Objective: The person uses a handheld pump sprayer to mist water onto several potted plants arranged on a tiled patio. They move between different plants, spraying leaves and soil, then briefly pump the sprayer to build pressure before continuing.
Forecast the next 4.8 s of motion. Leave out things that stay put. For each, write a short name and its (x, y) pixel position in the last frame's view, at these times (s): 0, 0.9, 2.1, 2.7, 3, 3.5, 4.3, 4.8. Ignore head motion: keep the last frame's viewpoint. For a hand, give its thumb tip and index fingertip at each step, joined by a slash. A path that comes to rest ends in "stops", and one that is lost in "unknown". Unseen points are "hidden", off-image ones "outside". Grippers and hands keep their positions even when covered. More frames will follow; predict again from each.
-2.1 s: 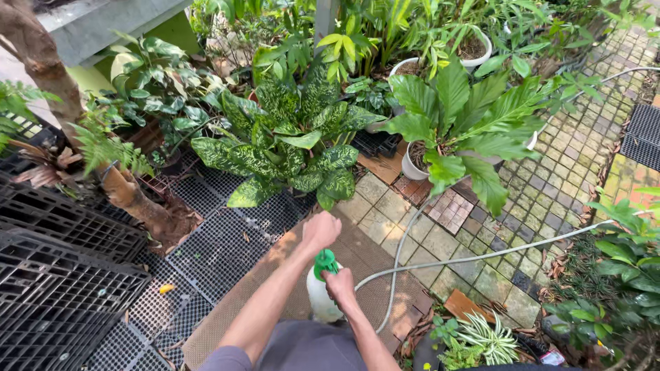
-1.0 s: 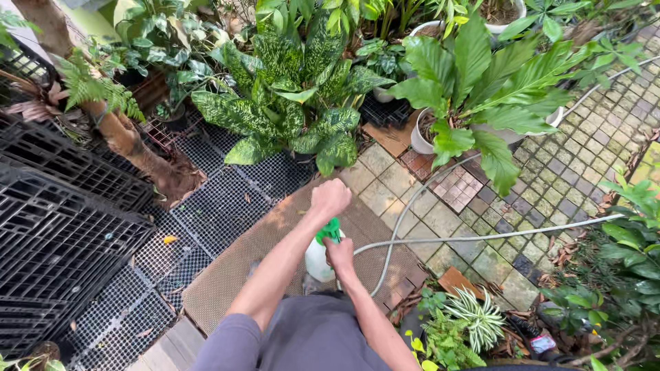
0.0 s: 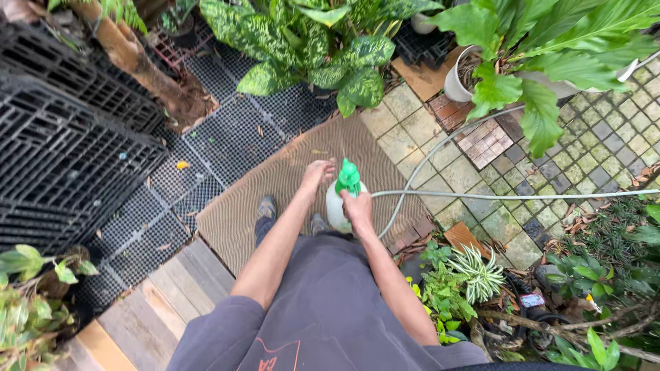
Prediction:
white and green pump sprayer: (345, 199) (346, 197) (325, 175) (293, 185) (278, 199) (270, 193) (265, 197) (262, 196)
left hand: (331, 164)/(334, 163) (337, 184)/(348, 163) (332, 175)/(324, 158) (314, 176)/(305, 165) (299, 187)/(292, 177) (292, 186)/(286, 177) (285, 187)/(283, 180) (283, 181)/(281, 176)
right hand: (341, 193)/(342, 199) (348, 179)/(348, 191) (306, 175)/(333, 175) (286, 131)/(297, 137) (277, 139)/(291, 148) (282, 144)/(291, 151) (290, 138)/(299, 153) (287, 140)/(295, 155)

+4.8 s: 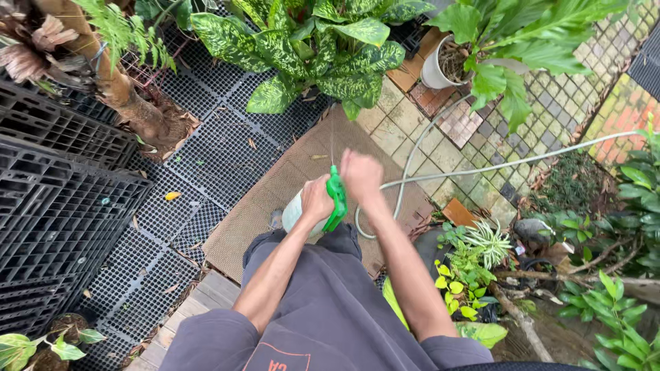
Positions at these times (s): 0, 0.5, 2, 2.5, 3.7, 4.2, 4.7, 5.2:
white and green pump sprayer: (318, 207) (320, 203) (302, 190) (316, 174) (323, 181) (332, 185) stops
left hand: (336, 189)/(333, 183) (339, 187)/(332, 179) (269, 185)/(296, 185) (280, 169)/(318, 177) (282, 176)/(308, 174) (289, 182)/(314, 179) (292, 183)/(313, 178) (288, 188)/(312, 183)
right hand: (352, 145)/(357, 160) (362, 133)/(373, 148) (342, 131)/(349, 141) (350, 94)/(359, 109) (376, 101)/(379, 118) (396, 94)/(393, 116) (381, 111)/(383, 125) (391, 103)/(392, 125)

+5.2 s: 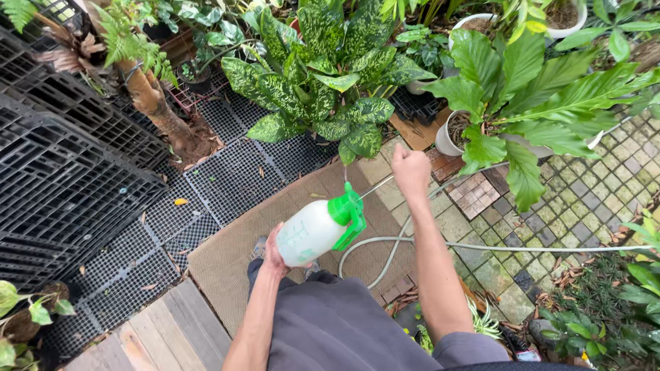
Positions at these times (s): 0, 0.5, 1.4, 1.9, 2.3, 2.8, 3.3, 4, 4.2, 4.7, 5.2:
white and green pump sprayer: (320, 228) (317, 228) (324, 230) (330, 244) (342, 226) (357, 240) (361, 235) (356, 235) (357, 232) (358, 228) (353, 249)
left hand: (277, 224)/(301, 223) (279, 221)/(301, 220) (281, 222)/(304, 222) (295, 242)/(318, 241) (311, 231)/(333, 227) (349, 195)/(344, 190) (384, 160)/(378, 172) (382, 180)/(375, 186) (391, 162)/(384, 169) (393, 156)/(384, 166) (393, 175)/(386, 181)
right hand: (377, 157)/(379, 177) (373, 158)/(377, 174) (392, 165)/(398, 185) (354, 220)/(352, 227) (377, 198)/(366, 219) (368, 214)/(363, 231) (369, 219)/(362, 236) (367, 212)/(361, 232) (368, 213)/(361, 232) (370, 212)/(361, 231) (367, 228)/(359, 247)

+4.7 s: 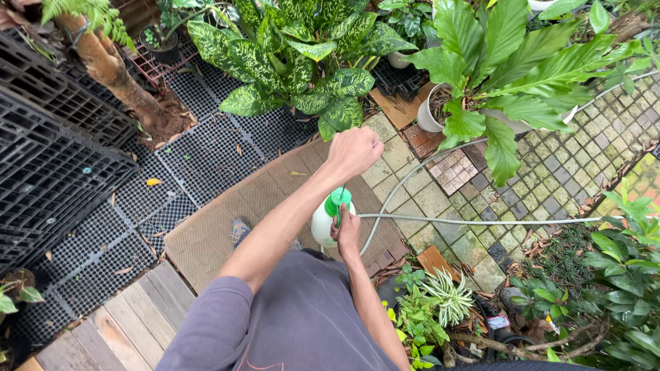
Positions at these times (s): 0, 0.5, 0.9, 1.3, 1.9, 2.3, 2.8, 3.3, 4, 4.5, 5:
white and green pump sprayer: (331, 218) (325, 239) (325, 227) (320, 236) (313, 247) (323, 228) (329, 214) (314, 233) (315, 222) (315, 223) (322, 219)
left hand: (373, 148)/(362, 157) (371, 167)/(364, 172) (366, 175)/(357, 181) (351, 197)/(342, 201) (340, 210)/(334, 215) (347, 197)/(341, 200) (348, 194)/(345, 196) (350, 184)/(347, 187) (340, 194)/(334, 196) (337, 196)/(331, 199) (347, 188)/(343, 189)
right hand: (344, 203)/(334, 221) (341, 217)/(331, 236) (342, 208)/(333, 225) (329, 220)/(319, 238) (319, 240)/(312, 255) (327, 221)/(319, 231) (326, 211)/(318, 220) (315, 218)/(316, 227) (310, 216)/(311, 219) (312, 216)/(314, 219) (324, 205)/(323, 214)

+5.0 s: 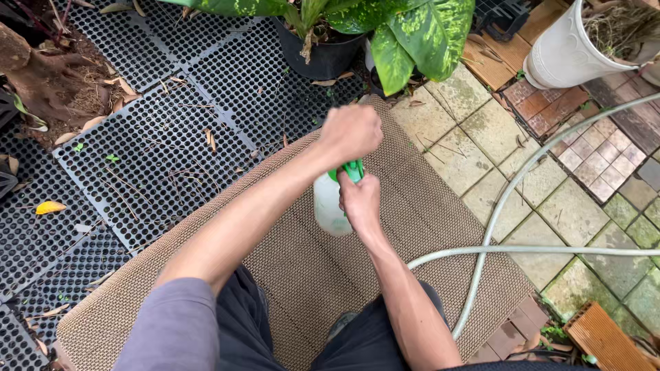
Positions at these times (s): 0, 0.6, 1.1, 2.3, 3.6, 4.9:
white and green pump sprayer: (337, 196) (346, 184) (344, 184) (344, 184) (348, 176) (347, 190)
left hand: (380, 127)/(371, 133) (389, 72)/(378, 80) (383, 85)/(375, 92) (390, 78)/(372, 86) (381, 117)/(367, 125) (386, 154)/(377, 160)
right hand: (339, 170)/(340, 187) (344, 165)/(342, 169) (344, 163)/(342, 171) (339, 162)/(338, 171) (341, 161)/(338, 171) (337, 196)/(340, 201)

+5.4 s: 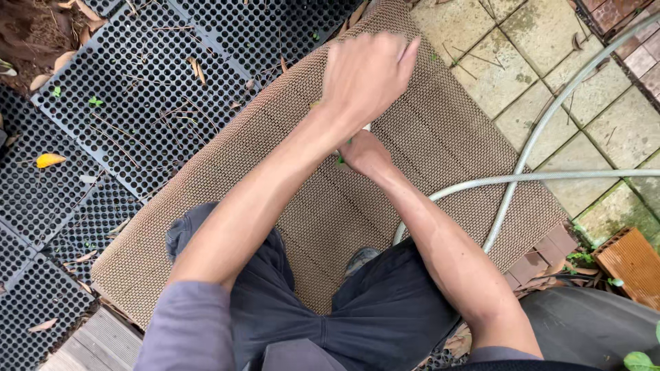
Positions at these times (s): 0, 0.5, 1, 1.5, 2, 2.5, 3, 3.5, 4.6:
white and green pump sprayer: (349, 139) (350, 145) (339, 133) (339, 129) (342, 126) (346, 129) (333, 128) (335, 125) (327, 135)
left hand: (407, 53)/(386, 79) (398, 60)/(389, 90) (392, 75)/(384, 86) (397, 71)/(380, 92) (419, 68)/(401, 85) (422, 69)/(403, 91) (377, 80)/(377, 89) (383, 85)/(380, 88) (361, 84)/(364, 80)
right hand: (336, 134)/(347, 138) (337, 140)/(347, 136) (344, 136)/(346, 132) (340, 133)/(344, 134) (338, 134)/(341, 124) (336, 139)/(339, 127) (338, 142)/(342, 140) (334, 135)/(337, 124) (327, 139)/(339, 143)

